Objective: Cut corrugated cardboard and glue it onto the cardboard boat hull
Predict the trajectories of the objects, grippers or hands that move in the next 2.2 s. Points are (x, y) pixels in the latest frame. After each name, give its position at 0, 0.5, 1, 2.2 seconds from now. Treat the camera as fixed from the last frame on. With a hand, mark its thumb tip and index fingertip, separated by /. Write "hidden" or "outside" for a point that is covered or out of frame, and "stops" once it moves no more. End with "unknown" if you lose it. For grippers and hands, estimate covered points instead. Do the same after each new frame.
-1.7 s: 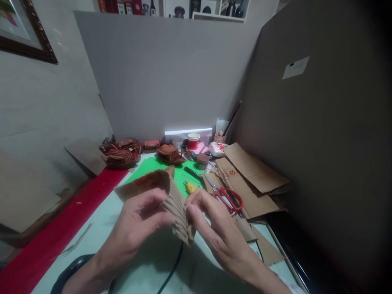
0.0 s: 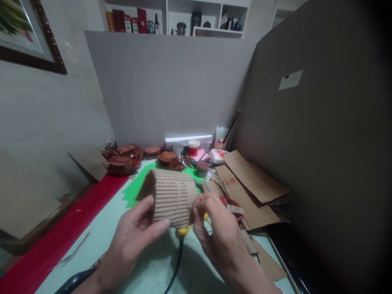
corrugated cardboard piece: (170, 194) (175, 199) (173, 193) (151, 135)
red-handled scissors: (229, 206) (229, 206) (229, 206) (218, 200)
left hand: (172, 214)/(173, 193) (169, 215)/(175, 195) (170, 217)/(174, 195) (153, 133)/(147, 123)
right hand: (198, 211)/(194, 220) (213, 193)/(210, 198) (200, 199)/(192, 191) (221, 208)/(218, 206)

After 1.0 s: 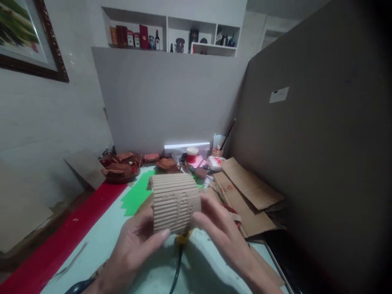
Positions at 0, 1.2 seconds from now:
corrugated cardboard piece: (173, 201) (153, 145)
red-handled scissors: (230, 212) (216, 207)
left hand: (170, 225)/(174, 203) (155, 143)/(148, 134)
right hand: (198, 207)/(191, 199) (219, 215)/(216, 213)

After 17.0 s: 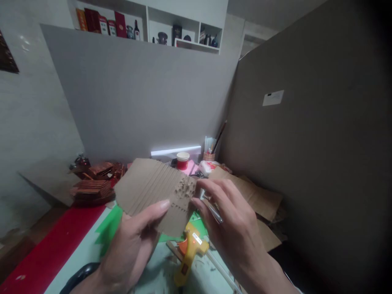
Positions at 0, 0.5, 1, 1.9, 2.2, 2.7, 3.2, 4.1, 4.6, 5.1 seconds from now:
corrugated cardboard piece: (155, 194) (160, 197) (162, 206) (165, 207) (172, 209) (181, 219) (176, 213) (172, 211) (170, 208) (174, 212)
left hand: (168, 198)/(164, 188) (169, 201)/(163, 198) (174, 205)/(173, 182) (178, 204)/(176, 180) (187, 212)/(186, 185) (193, 220)/(195, 207) (190, 213)/(191, 203) (185, 212)/(185, 196) stops
right hand: (199, 198)/(198, 185) (205, 206)/(203, 188) (207, 216)/(199, 206) (216, 214)/(209, 212) (203, 226)/(194, 224) (213, 226)/(203, 232) (203, 228)/(197, 227) (206, 220)/(199, 224) (205, 219)/(201, 218) (219, 205)/(215, 209)

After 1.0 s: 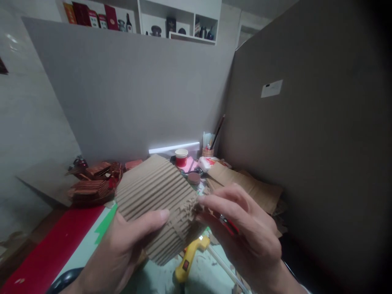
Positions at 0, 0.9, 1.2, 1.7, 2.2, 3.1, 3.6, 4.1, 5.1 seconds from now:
corrugated cardboard piece: (158, 204) (162, 204) (169, 207) (178, 217) (173, 211) (170, 208) (167, 205) (172, 209) (172, 206)
left hand: (171, 203)/(169, 179) (175, 201)/(173, 177) (185, 209)/(183, 182) (191, 217)/(193, 204) (188, 210)/(189, 199) (183, 209)/(183, 193) (181, 206)/(180, 192) (181, 207)/(181, 194) (182, 202)/(178, 189)
right hand: (206, 212)/(196, 202) (215, 209)/(208, 208) (202, 223)/(192, 221) (212, 222)/(201, 228) (202, 224)/(196, 224) (205, 216)/(198, 221) (204, 216)/(199, 214) (218, 201)/(214, 205) (205, 209)/(200, 202)

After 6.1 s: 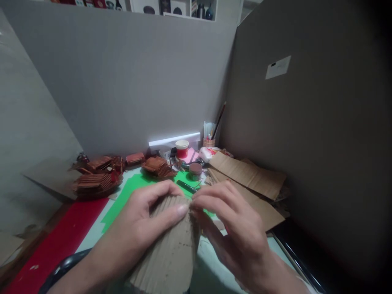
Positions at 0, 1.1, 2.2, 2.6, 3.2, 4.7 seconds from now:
corrugated cardboard piece: (170, 247) (190, 248) (192, 246) (194, 251) (193, 246) (194, 263)
left hand: (190, 200)/(186, 210) (193, 206)/(186, 217) (187, 217)/(199, 226) (187, 209)/(199, 225) (184, 218)/(195, 227) (191, 221)/(192, 236)
right hand: (199, 213)/(192, 214) (218, 188)/(215, 192) (201, 220)/(200, 235) (194, 221)/(197, 237) (197, 221)/(201, 235) (195, 227)/(204, 240)

